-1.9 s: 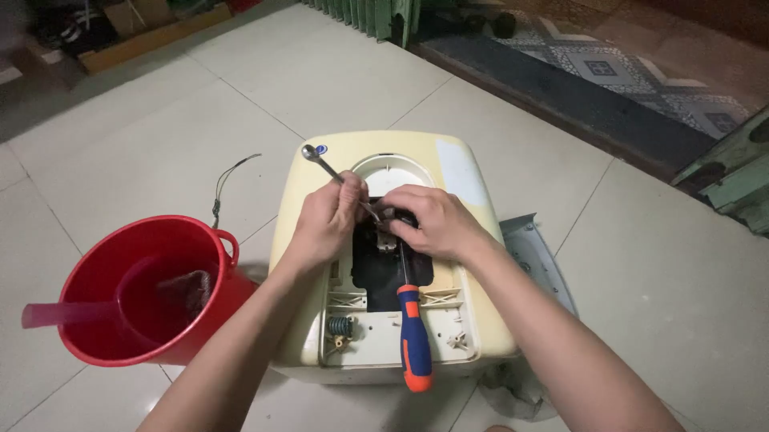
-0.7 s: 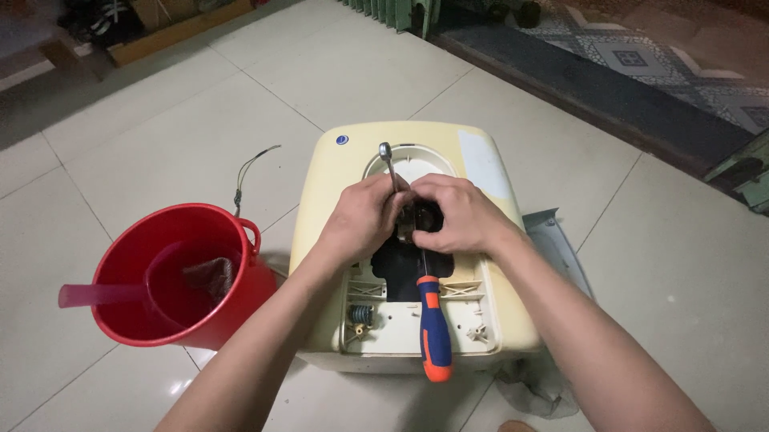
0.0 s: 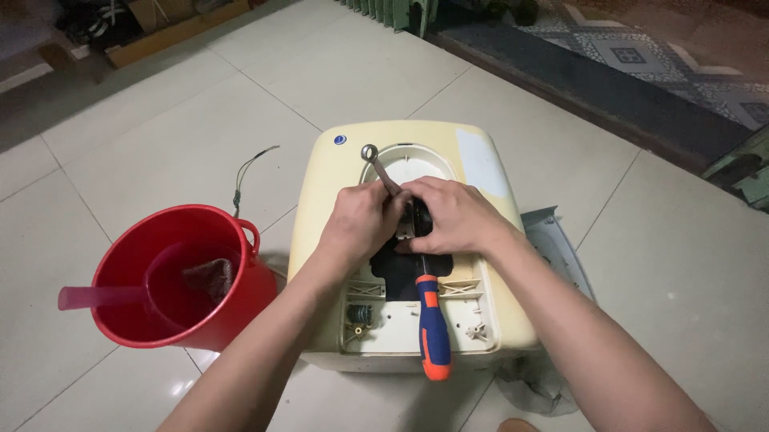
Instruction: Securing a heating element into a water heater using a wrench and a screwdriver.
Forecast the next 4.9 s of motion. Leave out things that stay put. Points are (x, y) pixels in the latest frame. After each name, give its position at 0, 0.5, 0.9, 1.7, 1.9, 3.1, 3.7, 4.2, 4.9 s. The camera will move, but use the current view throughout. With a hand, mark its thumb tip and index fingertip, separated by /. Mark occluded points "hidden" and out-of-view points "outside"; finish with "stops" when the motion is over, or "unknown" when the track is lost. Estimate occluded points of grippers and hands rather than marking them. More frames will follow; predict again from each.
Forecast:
silver combination wrench: (388, 181) (398, 185) (381, 172) (391, 191) (391, 188) (372, 171) (395, 190) (373, 172) (376, 175)
left hand: (403, 199)/(391, 210) (407, 204)/(400, 212) (398, 188)/(391, 196) (406, 206)/(400, 207) (407, 205)/(406, 208) (396, 184)/(390, 190) (409, 199)/(397, 205) (399, 185)/(393, 192) (398, 187)/(396, 196)
right hand: (414, 248)/(402, 197) (412, 250)/(408, 209) (414, 248)/(407, 197) (413, 250)/(404, 203) (412, 252)/(406, 209) (413, 248)/(403, 191) (410, 250)/(400, 189) (411, 242)/(406, 195) (408, 233)/(407, 201)

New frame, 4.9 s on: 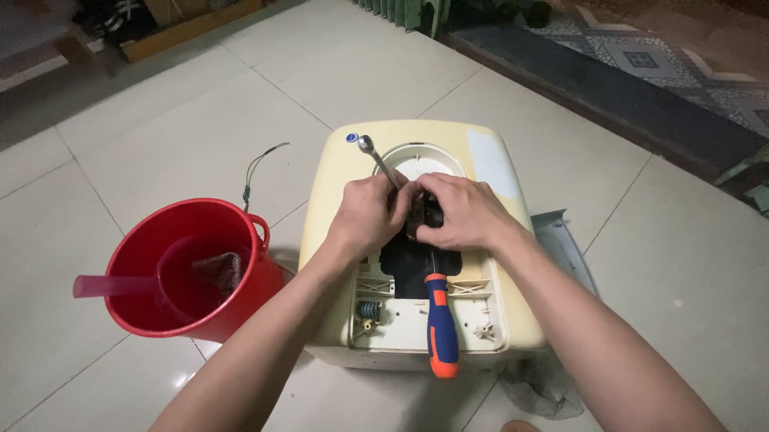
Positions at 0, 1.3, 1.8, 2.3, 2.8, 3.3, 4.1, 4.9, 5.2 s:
silver combination wrench: (387, 173) (400, 195) (402, 193) (392, 184) (392, 185) (393, 180) (401, 189) (363, 164) (365, 166)
left hand: (409, 185)/(406, 194) (419, 199)/(404, 204) (420, 205)/(408, 206) (415, 190)/(407, 200) (412, 188)/(407, 200) (409, 191)/(402, 202) (418, 198)/(411, 202) (387, 164)/(395, 184) (389, 167)/(398, 186)
right hand: (417, 232)/(416, 200) (422, 250)/(416, 198) (415, 250)/(417, 200) (416, 229)/(417, 201) (421, 222)/(417, 210) (422, 236)/(416, 199) (423, 245)/(415, 196) (420, 242)/(417, 185) (423, 250)/(412, 183)

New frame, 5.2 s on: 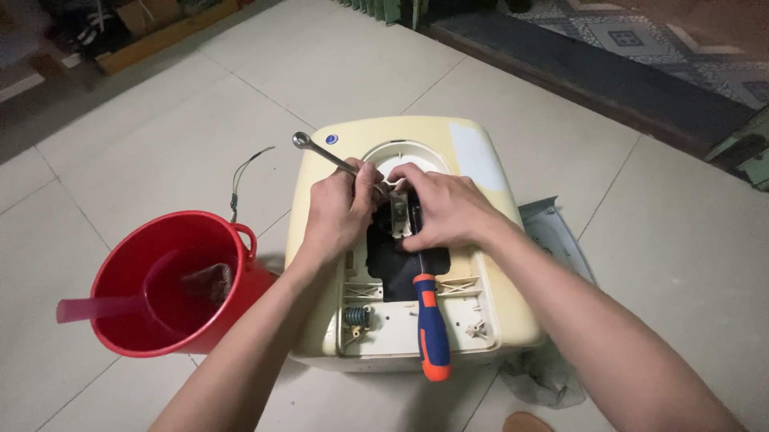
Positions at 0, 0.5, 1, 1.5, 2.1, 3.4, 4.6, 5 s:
silver combination wrench: (344, 166) (314, 161) (308, 158) (331, 164) (334, 166) (360, 179) (368, 192) (366, 185)
blue and orange screwdriver: (428, 304) (428, 304) (415, 296) stops
left hand: (368, 165)/(379, 184) (333, 156)/(357, 174) (325, 152)/(350, 171) (354, 164)/(366, 184) (354, 164)/(369, 182) (381, 177)/(373, 214) (383, 183)/(378, 208) (388, 188)/(384, 208)
right hand: (409, 247)/(394, 179) (408, 244)/(398, 180) (423, 256)/(395, 180) (405, 243)/(384, 178) (407, 238)/(396, 194) (391, 246)/(392, 186) (403, 247)/(393, 183) (404, 245)/(390, 181)

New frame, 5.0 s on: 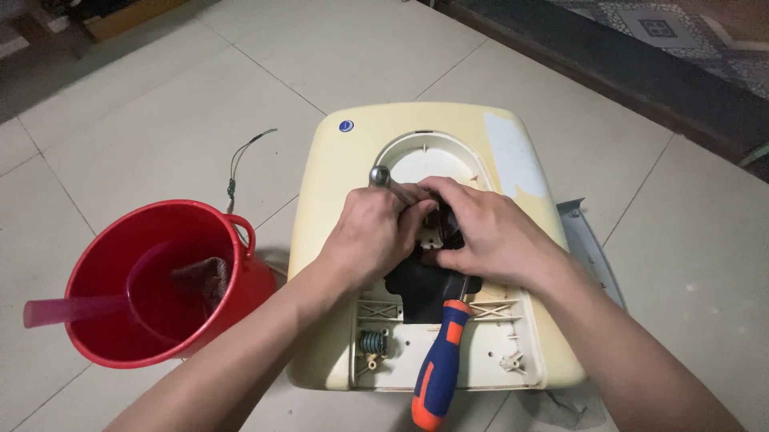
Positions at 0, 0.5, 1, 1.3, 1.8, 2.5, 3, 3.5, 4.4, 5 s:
silver combination wrench: (400, 194) (372, 170) (365, 171) (370, 170) (372, 172) (371, 175) (382, 174) (392, 173) (394, 183) (396, 180)
left hand: (428, 200)/(420, 221) (397, 169)/(408, 200) (388, 164)/(400, 191) (389, 166)/(402, 191) (398, 173)/(407, 208) (391, 172)/(402, 199) (404, 178)/(410, 202) (414, 187)/(409, 193) (417, 196)/(411, 197) (420, 199)/(418, 197)
right hand: (439, 264)/(424, 187) (444, 261)/(426, 187) (441, 258)/(436, 189) (439, 257)/(438, 189) (443, 260)/(437, 193) (438, 261)/(439, 198) stops

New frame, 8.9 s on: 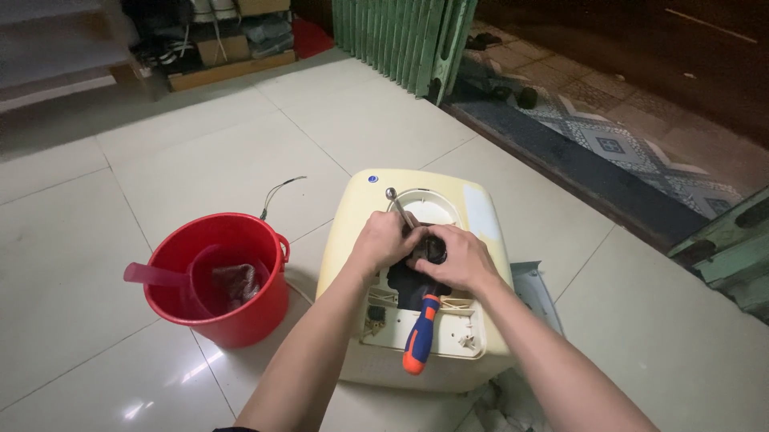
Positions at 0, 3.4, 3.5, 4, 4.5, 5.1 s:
silver combination wrench: (402, 214) (371, 216) (378, 214) (400, 179) (321, 223) (329, 190)
left hand: (419, 233)/(416, 233) (390, 217)/(391, 223) (394, 216)/(393, 221) (402, 189)/(399, 197) (333, 217)/(343, 225) (343, 192)/(353, 208)
right hand: (419, 266)/(424, 235) outside/(530, 413) (512, 392)/(529, 371) (436, 253)/(456, 221) (456, 270)/(489, 230) (454, 279)/(496, 240)

